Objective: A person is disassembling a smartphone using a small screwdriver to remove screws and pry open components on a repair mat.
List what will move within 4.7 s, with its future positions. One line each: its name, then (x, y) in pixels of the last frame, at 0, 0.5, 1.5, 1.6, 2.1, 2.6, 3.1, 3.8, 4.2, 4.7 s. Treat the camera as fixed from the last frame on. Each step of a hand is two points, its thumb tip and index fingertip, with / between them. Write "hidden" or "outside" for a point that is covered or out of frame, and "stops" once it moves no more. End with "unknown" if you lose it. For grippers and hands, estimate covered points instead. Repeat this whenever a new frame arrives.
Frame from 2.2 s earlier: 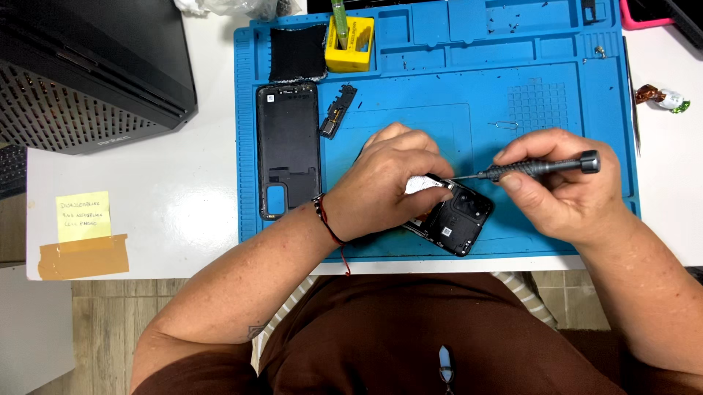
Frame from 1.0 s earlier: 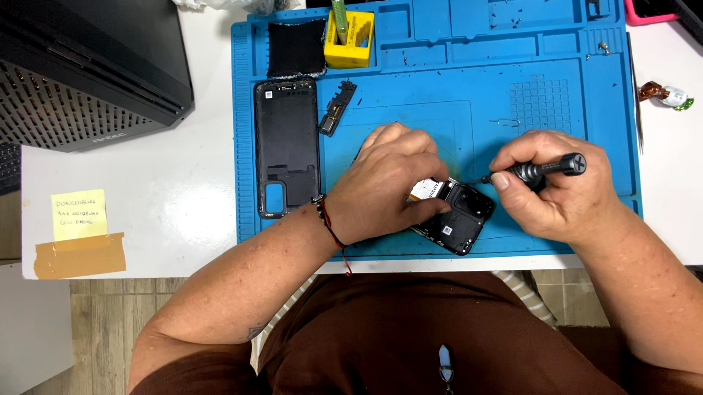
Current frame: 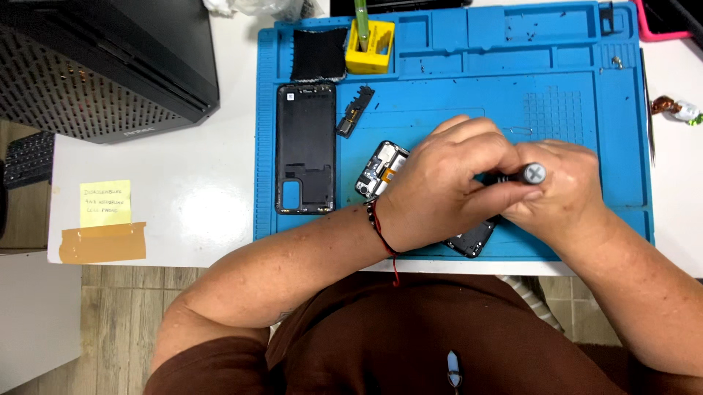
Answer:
black precision screwdriver: (521, 174) (527, 168) (527, 176) (531, 152) (614, 106) (589, 121) (572, 127) (492, 63) (483, 74) (487, 74)
left hand: (538, 193)/(512, 177) (503, 173)/(502, 183) (518, 183)/(557, 173) (506, 188)/(543, 119) (440, 251)/(471, 189) (498, 196)/(504, 159) (499, 174)/(494, 171) (417, 77)/(416, 76) (415, 70)/(416, 66) (416, 67)/(417, 58)
right hand: (485, 177)/(513, 179) (481, 189)/(521, 187) (487, 196)/(485, 178) (495, 173)/(502, 159) (590, 106)/(576, 103) (585, 138)/(551, 124) (564, 141)/(538, 129) (471, 66)/(471, 48) (463, 75)/(463, 58) (469, 74)/(469, 58)

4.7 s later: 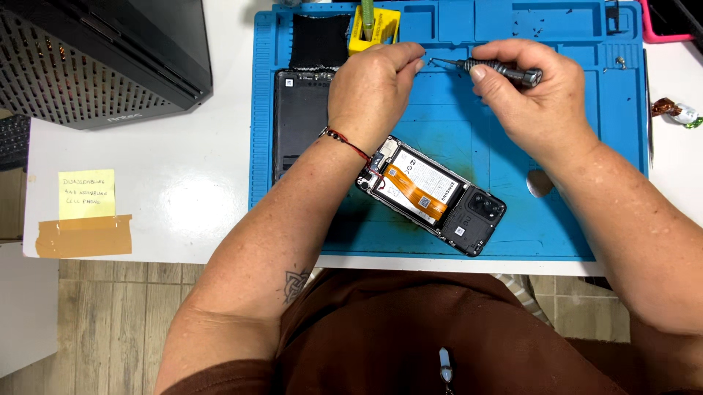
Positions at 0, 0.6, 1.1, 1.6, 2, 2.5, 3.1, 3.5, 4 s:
black precision screwdriver: (494, 70) (505, 70) (507, 70) (516, 64) (564, 75) (561, 169) (555, 176) stops
left hand: (420, 61)/(421, 52) (433, 71)/(426, 51) (420, 65)/(424, 58) (424, 70)/(422, 55) (421, 75)/(425, 75) (441, 126)/(444, 127) (445, 165)/(450, 168) stops
right hand: (475, 70)/(476, 54) (486, 70)/(486, 55) (489, 69)/(488, 55) (499, 60)/(497, 49) (540, 74)/(541, 58) (542, 169)/(538, 157) (534, 182)/(532, 170) stops

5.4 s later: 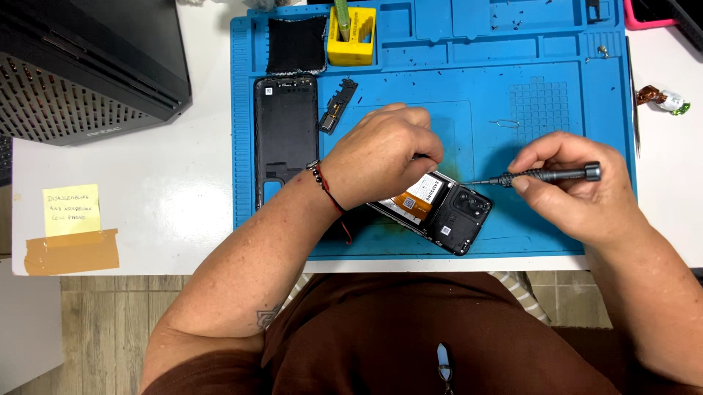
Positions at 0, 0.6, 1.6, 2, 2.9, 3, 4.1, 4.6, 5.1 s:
black precision screwdriver: (538, 176) (533, 191) (490, 165) (511, 162) (493, 169) (500, 166) (508, 158) (527, 150) (561, 133)
left hand: (425, 159)/(430, 169) (430, 165)/(433, 172) (467, 186)/(457, 186) (462, 186)/(472, 175) (489, 205)/(476, 181) (489, 186)/(459, 183) (449, 171)/(461, 171) (443, 182)/(453, 190) (452, 176)/(447, 190)
right hand: (518, 179)/(516, 172) (500, 196)/(506, 190) (487, 177)/(473, 165) (469, 189)/(513, 165) (464, 195)/(493, 170) (454, 190)/(505, 170) (485, 180)/(487, 153) (512, 162)/(514, 145) (545, 131)/(546, 125)

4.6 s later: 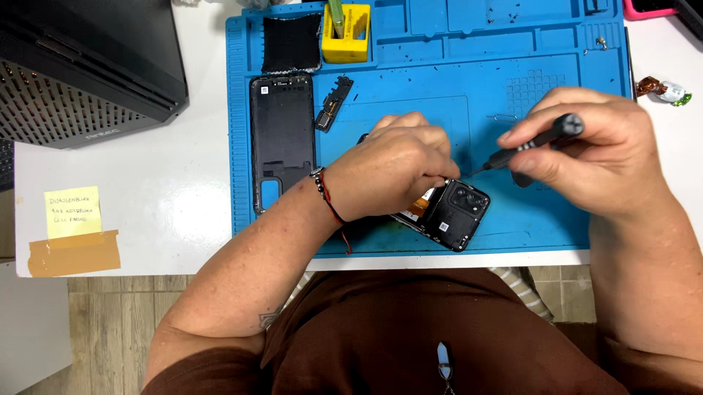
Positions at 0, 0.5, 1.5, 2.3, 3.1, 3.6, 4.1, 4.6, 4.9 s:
black precision screwdriver: (523, 146) (557, 128) (509, 153) (520, 147) (641, 124) (627, 122) (596, 147) (535, 213) (532, 211)
left hand: (440, 179)/(450, 187) (449, 173)/(444, 187) (427, 170)/(424, 183) (455, 189)/(455, 177) (392, 88)/(390, 85) (395, 87)/(393, 83) (415, 104)/(415, 102) (436, 155)/(432, 168) (436, 162)/(432, 170)
right hand: (508, 158)/(510, 141) (541, 127)/(543, 120) (496, 150)/(492, 148) (508, 143)/(505, 138) (648, 93)/(630, 111) (629, 93)/(620, 106) (614, 133)/(594, 135) (539, 224)/(532, 201) (534, 223)/(527, 200)

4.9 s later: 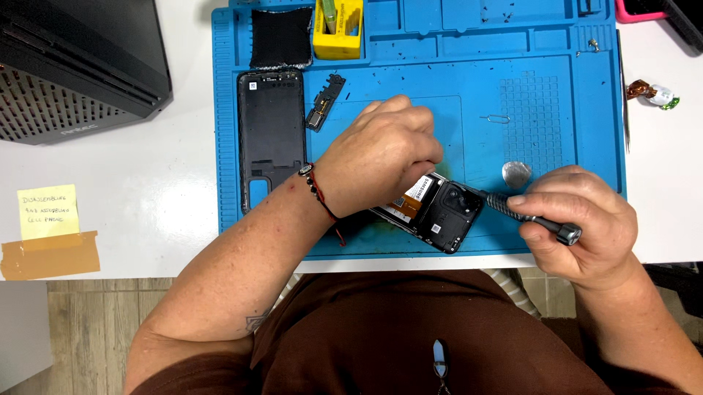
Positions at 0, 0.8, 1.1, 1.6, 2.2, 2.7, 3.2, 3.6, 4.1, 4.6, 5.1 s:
black precision screwdriver: (524, 214) (520, 213) (521, 211) (528, 211) (532, 209) (531, 201) (529, 182) (528, 177) (516, 186) (509, 206) (503, 218)
left hand: (428, 163)/(424, 170) (437, 178)/(434, 183) (447, 199)/(459, 181) (454, 192)/(455, 192) (456, 191)/(456, 192) (457, 187)/(454, 191) (460, 183)/(452, 188) (465, 197)/(461, 183) (433, 170)/(446, 165) (429, 173)/(437, 174) (429, 177)/(437, 179)
right hand: (526, 226)/(519, 202) (525, 227)/(517, 204) (535, 228)/(523, 201) (541, 227)/(528, 200) (545, 222)/(533, 200) (518, 216)/(526, 187) (517, 191)/(518, 163) (512, 184)/(513, 159) (508, 191)/(506, 171) (496, 210)/(493, 191) (490, 223)/(486, 206)

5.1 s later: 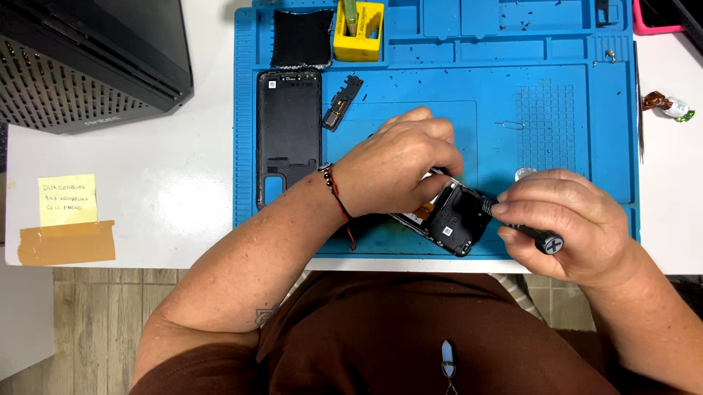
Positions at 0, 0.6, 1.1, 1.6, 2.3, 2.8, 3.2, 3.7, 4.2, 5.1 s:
black precision screwdriver: (518, 224) (518, 212) (537, 181) (528, 188) (519, 179) (523, 180) (509, 173) (507, 168) (557, 134) (572, 116)
left hand: (443, 181)/(452, 183) (442, 180)/(451, 186) (444, 170)/(450, 181) (444, 180)/(445, 189) (489, 210)/(482, 184) (490, 200)/(472, 194) (495, 196)/(467, 179) (467, 170)/(495, 152) (426, 198)/(461, 198) (407, 241)/(446, 184)
right hand: (505, 228)/(501, 211) (503, 217)/(500, 200) (524, 182)/(524, 166) (516, 189)/(514, 173) (467, 175)/(516, 183) (499, 195)/(478, 174) (457, 206)/(509, 174) (476, 196)/(500, 165) (538, 137)/(566, 121) (585, 93)/(596, 94)

